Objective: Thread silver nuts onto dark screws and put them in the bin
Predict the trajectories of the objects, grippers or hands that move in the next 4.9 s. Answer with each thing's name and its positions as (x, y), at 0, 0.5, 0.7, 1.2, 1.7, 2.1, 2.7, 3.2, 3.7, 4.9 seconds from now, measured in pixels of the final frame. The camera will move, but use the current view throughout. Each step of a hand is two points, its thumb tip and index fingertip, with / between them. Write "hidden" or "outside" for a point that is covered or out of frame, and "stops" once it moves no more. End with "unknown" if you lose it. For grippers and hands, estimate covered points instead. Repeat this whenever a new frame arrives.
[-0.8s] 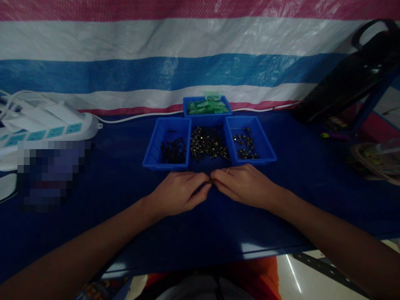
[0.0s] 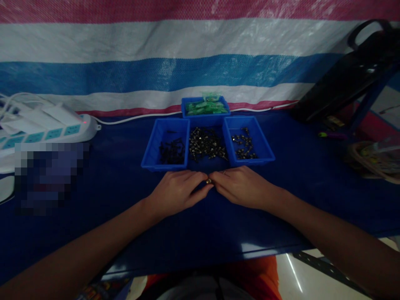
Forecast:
small silver nut: (209, 181) (209, 181) (209, 181) (209, 181) (208, 179) (209, 180) (211, 181) (230, 148) hidden hidden
small dark screw: (208, 181) (208, 181) (208, 181) (207, 182) (207, 179) (207, 180) (209, 182) (229, 149) hidden hidden
left hand: (208, 188)/(205, 184) (206, 187)/(204, 185) (207, 188)/(203, 187) (207, 187)/(203, 184) (207, 186)/(204, 181) (205, 186)/(205, 182) (208, 190)/(206, 185) (204, 184)/(203, 178) (202, 180)/(199, 159) (203, 184)/(202, 173)
right hand: (215, 184)/(216, 186) (214, 184)/(215, 184) (214, 185)/(215, 185) (215, 184)/(218, 185) (215, 184)/(215, 185) (214, 185)/(218, 185) (214, 183)/(213, 184) (233, 156)/(235, 159) (232, 194)/(226, 185) (214, 184)/(207, 173)

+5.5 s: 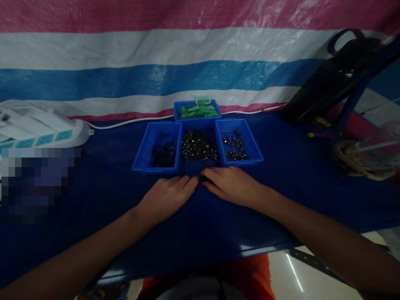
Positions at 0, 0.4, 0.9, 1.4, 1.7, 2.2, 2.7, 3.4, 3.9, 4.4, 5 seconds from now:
right hand: (206, 184)/(205, 179) (205, 183)/(208, 184) (206, 185)/(208, 183) (206, 184)/(209, 183) (206, 183)/(207, 184) (203, 189)/(207, 188) (204, 183)/(207, 185) (206, 182)/(205, 181) (204, 187)/(211, 188) (204, 188)/(208, 189) (206, 181)/(207, 180)

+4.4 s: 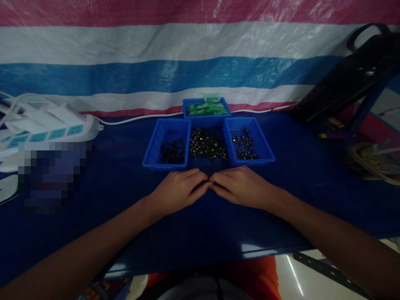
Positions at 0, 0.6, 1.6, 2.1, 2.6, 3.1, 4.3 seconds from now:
left hand: (208, 185)/(205, 185) (205, 183)/(205, 179) (204, 182)/(205, 177) (206, 187)/(208, 180) (206, 186)/(202, 187) (205, 185)/(205, 180) (205, 186)/(206, 183)
right hand: (213, 186)/(217, 188) (215, 179)/(216, 178) (215, 182)/(217, 183) (216, 182)/(215, 184) (213, 187)/(218, 189) (215, 183)/(217, 185) (211, 186)/(217, 185)

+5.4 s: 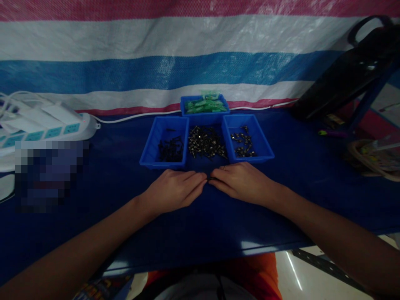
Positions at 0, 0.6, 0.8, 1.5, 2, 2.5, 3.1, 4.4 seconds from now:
right hand: (212, 183)/(218, 183) (213, 185)/(209, 181) (215, 182)/(212, 178) (214, 181)/(214, 179) (212, 185)/(211, 181) (210, 188)/(209, 181) (213, 180)/(213, 178) (212, 183)/(211, 178)

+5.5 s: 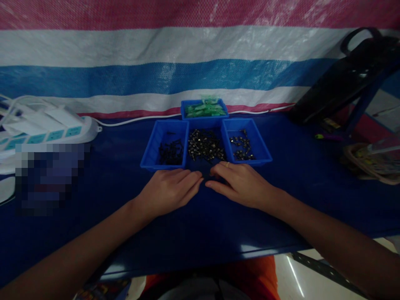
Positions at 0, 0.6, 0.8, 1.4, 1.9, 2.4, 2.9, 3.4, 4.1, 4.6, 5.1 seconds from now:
left hand: (197, 183)/(199, 178) (183, 158)/(177, 162) (188, 164)/(185, 162) (202, 192)/(198, 188) (203, 187)/(199, 186) (203, 187)/(201, 183) (204, 185)/(201, 180) (203, 186)/(206, 180) (204, 187)/(204, 184) (204, 187)/(200, 186) (204, 184)/(199, 183)
right hand: (209, 185)/(211, 178) (211, 183)/(205, 171) (211, 182)/(205, 171) (217, 181)/(212, 180) (214, 184)/(211, 182) (211, 183)/(215, 183) (212, 182)/(215, 183) (211, 184)/(214, 186) (208, 190)/(214, 185) (215, 184)/(215, 181) (212, 181)/(214, 179)

